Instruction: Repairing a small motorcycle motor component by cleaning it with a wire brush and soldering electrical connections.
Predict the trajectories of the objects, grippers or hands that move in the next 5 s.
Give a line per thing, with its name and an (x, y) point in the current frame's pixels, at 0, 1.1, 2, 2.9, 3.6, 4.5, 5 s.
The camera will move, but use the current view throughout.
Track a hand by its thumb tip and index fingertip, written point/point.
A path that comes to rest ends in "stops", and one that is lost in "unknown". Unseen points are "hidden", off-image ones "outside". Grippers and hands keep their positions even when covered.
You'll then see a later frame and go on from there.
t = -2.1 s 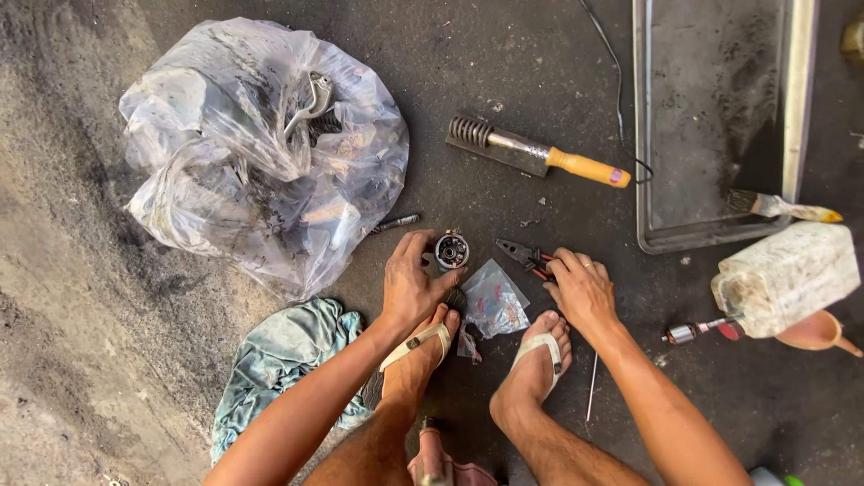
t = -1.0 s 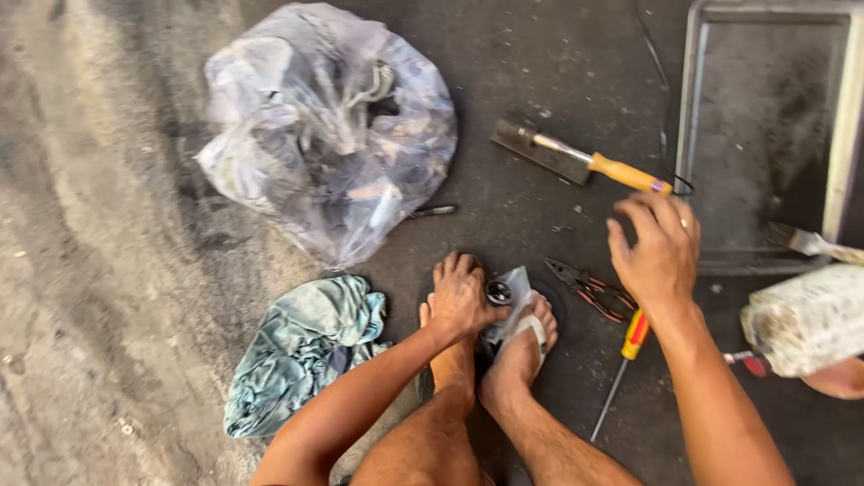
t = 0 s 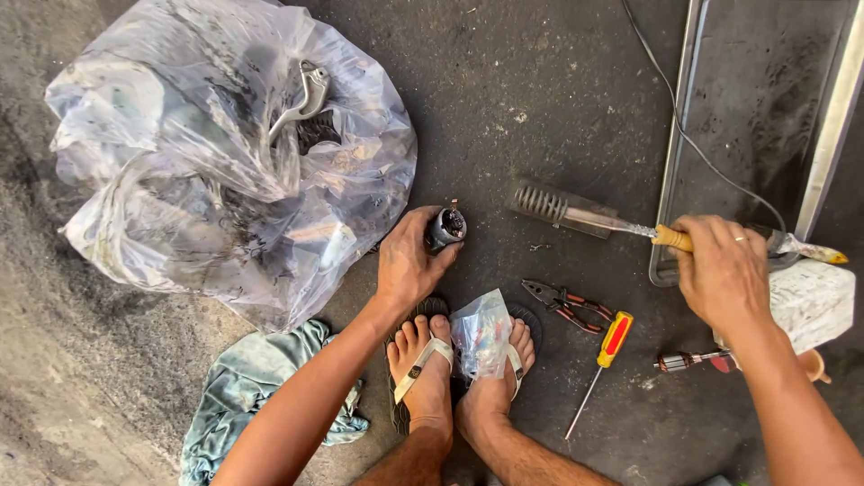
small cylindrical metal motor housing: (447, 227) (442, 193) stops
soldering iron with yellow wooden handle: (651, 234) (553, 219) (552, 216) stops
left hand: (455, 246)/(436, 211) (451, 215)/(433, 176) (448, 220)/(432, 180) stops
right hand: (671, 251)/(675, 225) (575, 239)/(580, 215) (570, 235)/(576, 210) (570, 232)/(575, 209) (570, 232)/(575, 209) (569, 227)/(574, 208) (571, 228)/(578, 202)

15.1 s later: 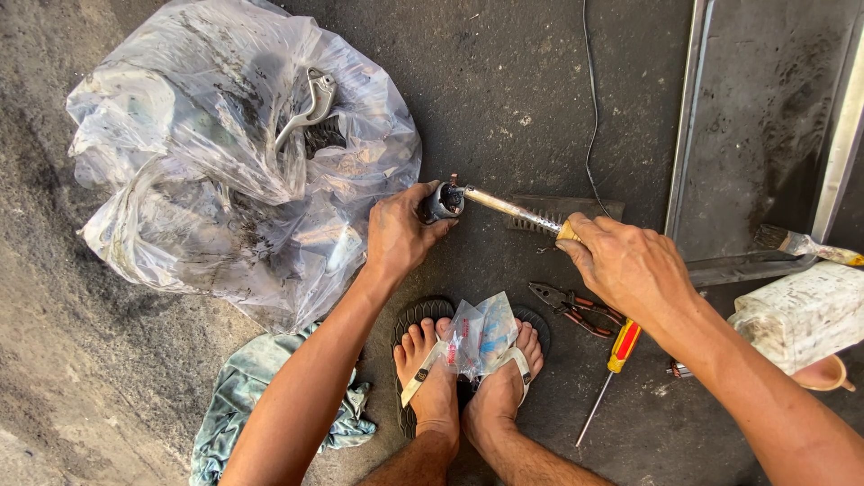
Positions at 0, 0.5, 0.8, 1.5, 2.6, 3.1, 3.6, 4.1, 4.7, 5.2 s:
small cylindrical metal motor housing: (444, 203) (444, 202) (444, 202) (444, 201) (520, 302) (543, 384) (537, 381) (537, 326) (506, 293) (506, 291)
soldering iron with yellow wooden handle: (551, 227) (551, 226) (551, 226) (551, 224) (650, 206) (662, 210) (665, 213) (618, 239) (587, 306) (589, 311)
left hand: (450, 224)/(437, 186) (450, 224)/(435, 187) (451, 225)/(435, 187) (450, 223)/(436, 188) (499, 325)/(483, 259) (477, 353)/(485, 312) (484, 345)/(486, 327) (506, 348)/(490, 284) (491, 316)/(461, 270) (488, 315)/(457, 273)
right hand: (565, 246)/(570, 224) (564, 246)/(570, 220) (566, 246)/(571, 224) (565, 245)/(574, 218) (665, 243)/(686, 216) (678, 257)/(696, 232) (680, 258)/(700, 234) (614, 295)/(634, 278) (611, 342)/(619, 297) (615, 346)/(622, 300)

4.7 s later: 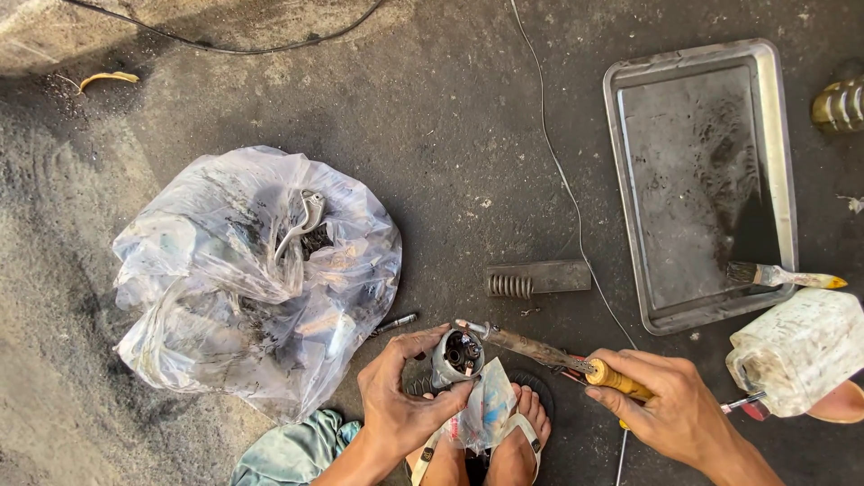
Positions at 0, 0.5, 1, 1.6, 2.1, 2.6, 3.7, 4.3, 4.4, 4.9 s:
small cylindrical metal motor housing: (458, 356) (457, 355) (455, 341) (440, 360) (480, 402) (471, 412) (464, 411) (465, 406) (467, 406) (475, 397)
soldering iron with yellow wooden handle: (564, 362) (567, 367) (587, 323) (514, 327) (660, 296) (575, 317) (495, 367) (468, 369) (474, 371) (573, 360)
small clear plastic packet with blue print: (491, 402) (491, 402) (491, 402) (495, 403) (482, 256) stops
stained light blue-green rag: (294, 452) (294, 452) (294, 452) (294, 452) (294, 452) (294, 452) outside outside outside (320, 464)
left hand: (468, 382)/(434, 342) (465, 380)/(431, 345) (464, 364)/(439, 323) (451, 365)/(424, 340) (489, 409)/(457, 383) (490, 405)/(448, 384) (362, 448)/(379, 432) (444, 432)/(450, 415) (439, 428)/(442, 411) (424, 409)/(426, 396)
right hand: (592, 395)/(592, 350) (596, 399)/(595, 352) (605, 361)/(615, 327) (507, 373)/(516, 361) (604, 343)/(636, 335) (542, 379)/(558, 363) (492, 437)/(488, 404) (479, 415)/(482, 401) (485, 410)/(491, 396) (492, 393)/(493, 372)

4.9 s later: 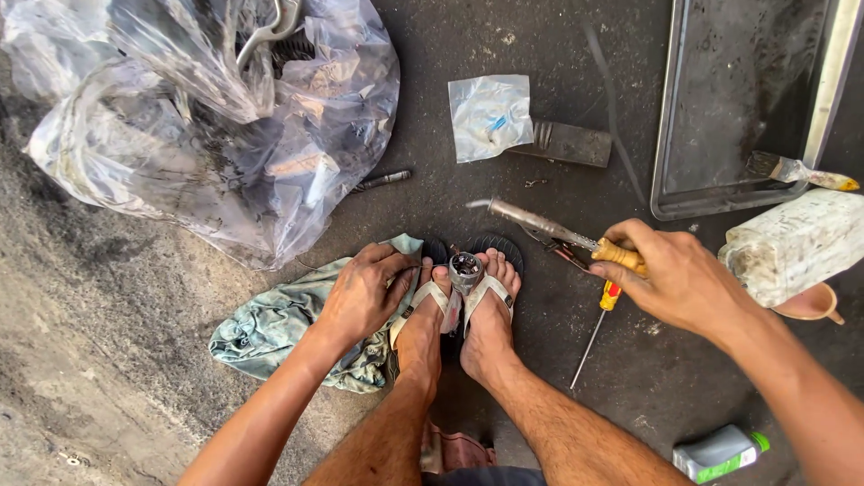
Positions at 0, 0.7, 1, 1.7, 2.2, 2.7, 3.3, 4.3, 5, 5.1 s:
soldering iron with yellow wooden handle: (574, 240) (559, 242) (551, 243) stops
left hand: (411, 275)/(413, 263) (425, 277)/(428, 258) (427, 276)/(429, 257) (432, 273)/(432, 256) (436, 273)/(434, 261) (435, 275)/(434, 260) (435, 276)/(434, 260) (433, 276)/(432, 261) (439, 273)/(436, 260) (440, 273)/(436, 261)
right hand: (483, 268)/(485, 250) (479, 269)/(476, 256) (483, 272)/(485, 256) (578, 254)/(566, 221) stops

